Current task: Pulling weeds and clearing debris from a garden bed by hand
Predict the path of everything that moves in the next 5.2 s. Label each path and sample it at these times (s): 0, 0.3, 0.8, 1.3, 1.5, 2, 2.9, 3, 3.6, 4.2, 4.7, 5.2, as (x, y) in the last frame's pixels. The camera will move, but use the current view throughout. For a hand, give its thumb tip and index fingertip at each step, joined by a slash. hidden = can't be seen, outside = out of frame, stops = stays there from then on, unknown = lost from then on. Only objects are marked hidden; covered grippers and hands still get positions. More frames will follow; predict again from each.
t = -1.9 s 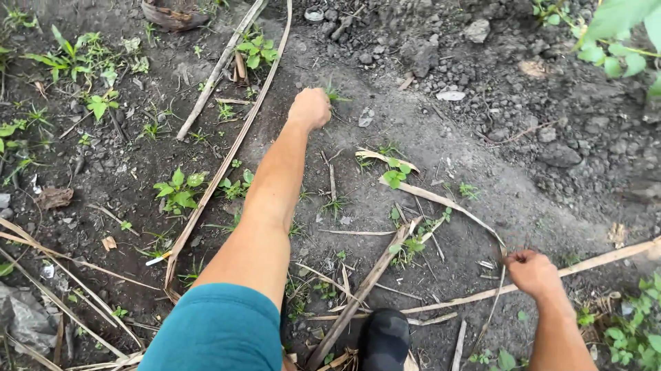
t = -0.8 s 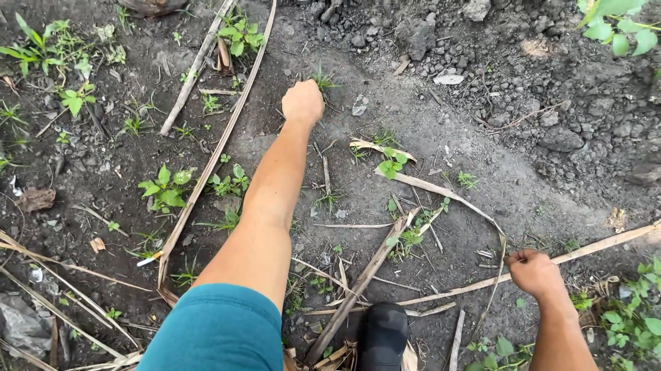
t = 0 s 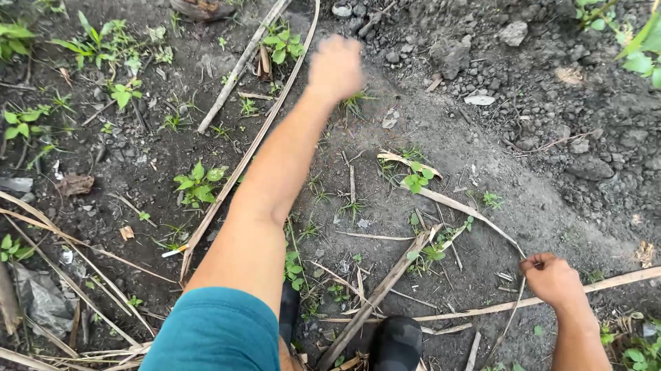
spiky green grass tuft: (353, 102) (353, 102) (353, 102) (353, 102) (353, 102) (353, 102) (353, 102) (353, 102) (358, 97) (348, 95) (345, 53) (395, 77)
broadleaf weed clump: (282, 43) (282, 43) (289, 51) (278, 49) (303, 55) (385, 135) stops
small weed sprig with roots: hidden hidden hidden hidden hidden (294, 53) (313, 27) (371, 19) (390, 63) stops
left hand: (356, 76)/(351, 62) (294, 61)/(293, 32) (285, 59)/(289, 65) (272, 62)/(274, 64) (309, 71)/(312, 69) (283, 60)/(287, 60) (319, 33)/(316, 18) (361, 36)/(345, 4) (347, 100)/(351, 98) (336, 94)/(337, 94) (352, 48)/(353, 50) (394, 96)/(390, 102)
right hand: (525, 267)/(524, 269) (520, 278)/(523, 281) (514, 280)/(512, 279) (517, 287)/(521, 285) (516, 281)/(519, 281) (498, 283)/(502, 281) (506, 287)/(508, 286) (514, 286)/(518, 283) (521, 322)/(520, 320) (527, 316)/(523, 317) (534, 297)/(532, 297) (599, 250)/(590, 249)

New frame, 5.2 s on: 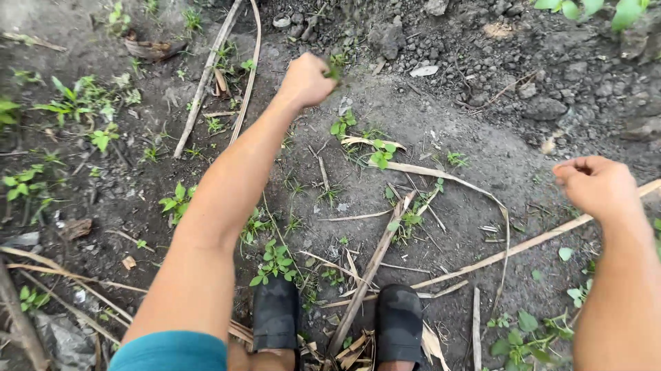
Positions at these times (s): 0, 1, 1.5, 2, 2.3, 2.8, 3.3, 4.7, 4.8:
spiky green grass tuft: (336, 70) (448, 243) stops
broadleaf weed clump: (343, 124) (343, 124) (344, 118) (423, 226) stops
left hand: (333, 85)/(332, 91) (346, 131)/(344, 121) (332, 127)/(337, 131) (383, 140)/(377, 127) (380, 145)/(378, 128) (365, 138)/(364, 136) (390, 174)/(406, 153) (363, 141)/(357, 144) (360, 143)/(354, 144)
right hand: (557, 178)/(552, 181) (474, 168)/(470, 166) (481, 171)/(473, 171) (478, 171)/(477, 171) (481, 177)/(479, 176) (491, 181)/(490, 182) (491, 180)/(487, 180) (499, 188)/(495, 190) (498, 188)/(493, 189)

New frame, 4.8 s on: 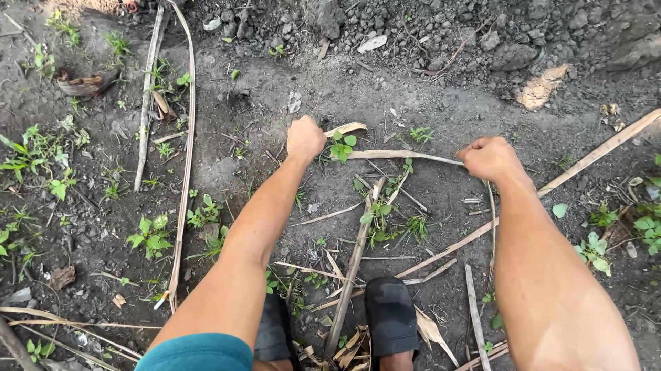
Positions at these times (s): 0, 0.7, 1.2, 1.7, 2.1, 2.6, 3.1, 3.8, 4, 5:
short curved dry husk: (344, 129) (335, 137) (400, 217) stops
long bent dry leaf strip: (408, 155) (408, 155) (408, 155) (408, 155) (408, 155) (408, 155) (413, 154) (410, 182) (408, 174) (408, 174)
left hand: (318, 134)/(314, 135) (318, 147)/(326, 142) (362, 271)/(369, 231) (310, 277)/(310, 242) (321, 273)/(319, 238) (315, 272)/(316, 239) (309, 271)/(307, 238) (316, 209)/(307, 203) (315, 155)/(305, 142) (335, 220)/(345, 221)
right hand: (465, 156)/(462, 157) (465, 152)/(465, 153) (433, 148)/(443, 139) (432, 136)/(424, 136) (422, 148)/(432, 144) (441, 187)/(434, 178) (399, 142)/(405, 131) (421, 186)/(424, 186) (431, 211)/(432, 202) (439, 178)/(440, 181)

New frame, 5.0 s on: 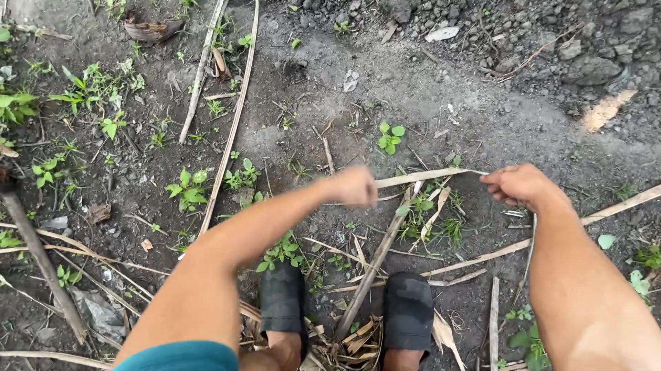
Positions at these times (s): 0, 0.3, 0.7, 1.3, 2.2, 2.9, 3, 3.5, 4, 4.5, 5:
round-leaved green seedling: (390, 137) (390, 137) (390, 137) (390, 137) (403, 145) (471, 229) stops
short grey twig: (328, 155) (328, 155) (328, 155) (328, 155) (328, 155) (328, 155) (328, 155) (328, 155) (328, 155) (343, 165) (340, 163)
left hand: (368, 204)/(377, 207) (355, 166)/(364, 174) (349, 146)/(349, 144) (348, 147)/(351, 143) (358, 274)/(358, 272) (354, 133)/(356, 136) (351, 134)/(352, 130) (394, 285)/(398, 291) (329, 311)/(326, 315) (336, 313)/(339, 310) (296, 202)/(311, 179)
right hand: (484, 181)/(483, 185) (467, 169)/(466, 174) (483, 179)/(484, 184) (471, 168)/(470, 172) (403, 154)/(406, 156) (506, 220)/(502, 219) (517, 229)/(515, 226) (478, 178)/(475, 175) (338, 188)/(348, 173) (352, 180)/(353, 184) (475, 211)/(493, 208)

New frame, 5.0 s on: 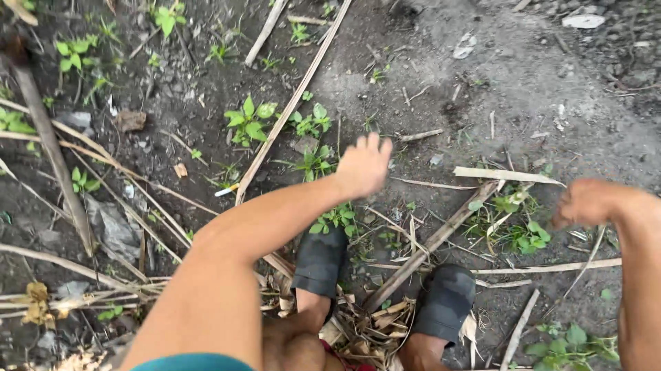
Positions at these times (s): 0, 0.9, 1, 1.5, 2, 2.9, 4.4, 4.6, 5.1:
left hand: (367, 164)/(386, 144) (367, 142)/(365, 136) (368, 153)/(370, 142) (444, 180)/(444, 167) (366, 121)/(358, 127) (461, 233)/(468, 216) (369, 190)/(379, 161) (347, 184)/(358, 183) (346, 186)/(356, 184)
right hand: (551, 222)/(569, 224) (556, 201)/(558, 211) (561, 202)/(555, 202) (545, 180)/(545, 178) (526, 177)/(526, 178) (559, 178)/(552, 176) (560, 183)/(560, 185) (559, 180)/(555, 181) (562, 185)/(558, 185)

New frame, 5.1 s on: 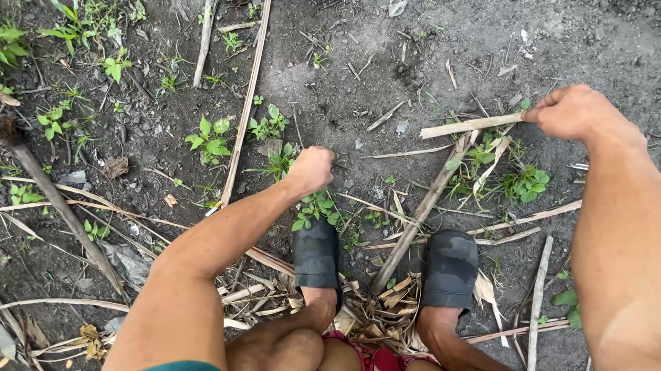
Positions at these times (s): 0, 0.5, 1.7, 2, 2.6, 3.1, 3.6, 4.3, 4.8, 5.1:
narrow-bladed leafy weed: (280, 163) (280, 163) (290, 170) (291, 165) (273, 142) (505, 229) stops
left hand: (318, 177)/(328, 173) (438, 197)/(444, 155) (276, 181)/(285, 166) (279, 174)/(287, 166) (274, 151)/(277, 155) (308, 174)/(312, 160) (282, 170)/(294, 171) (282, 168)/(290, 171) (255, 169)/(261, 166) (344, 209)/(359, 190)
right hand: (528, 119)/(528, 120) (533, 114)/(541, 115) (432, 109)/(446, 101) (442, 111)/(456, 107) (471, 109)/(477, 108) (508, 98)/(518, 102) (494, 104)/(503, 101) (499, 108)/(505, 110) (501, 107)/(515, 103) (493, 100)/(507, 97)

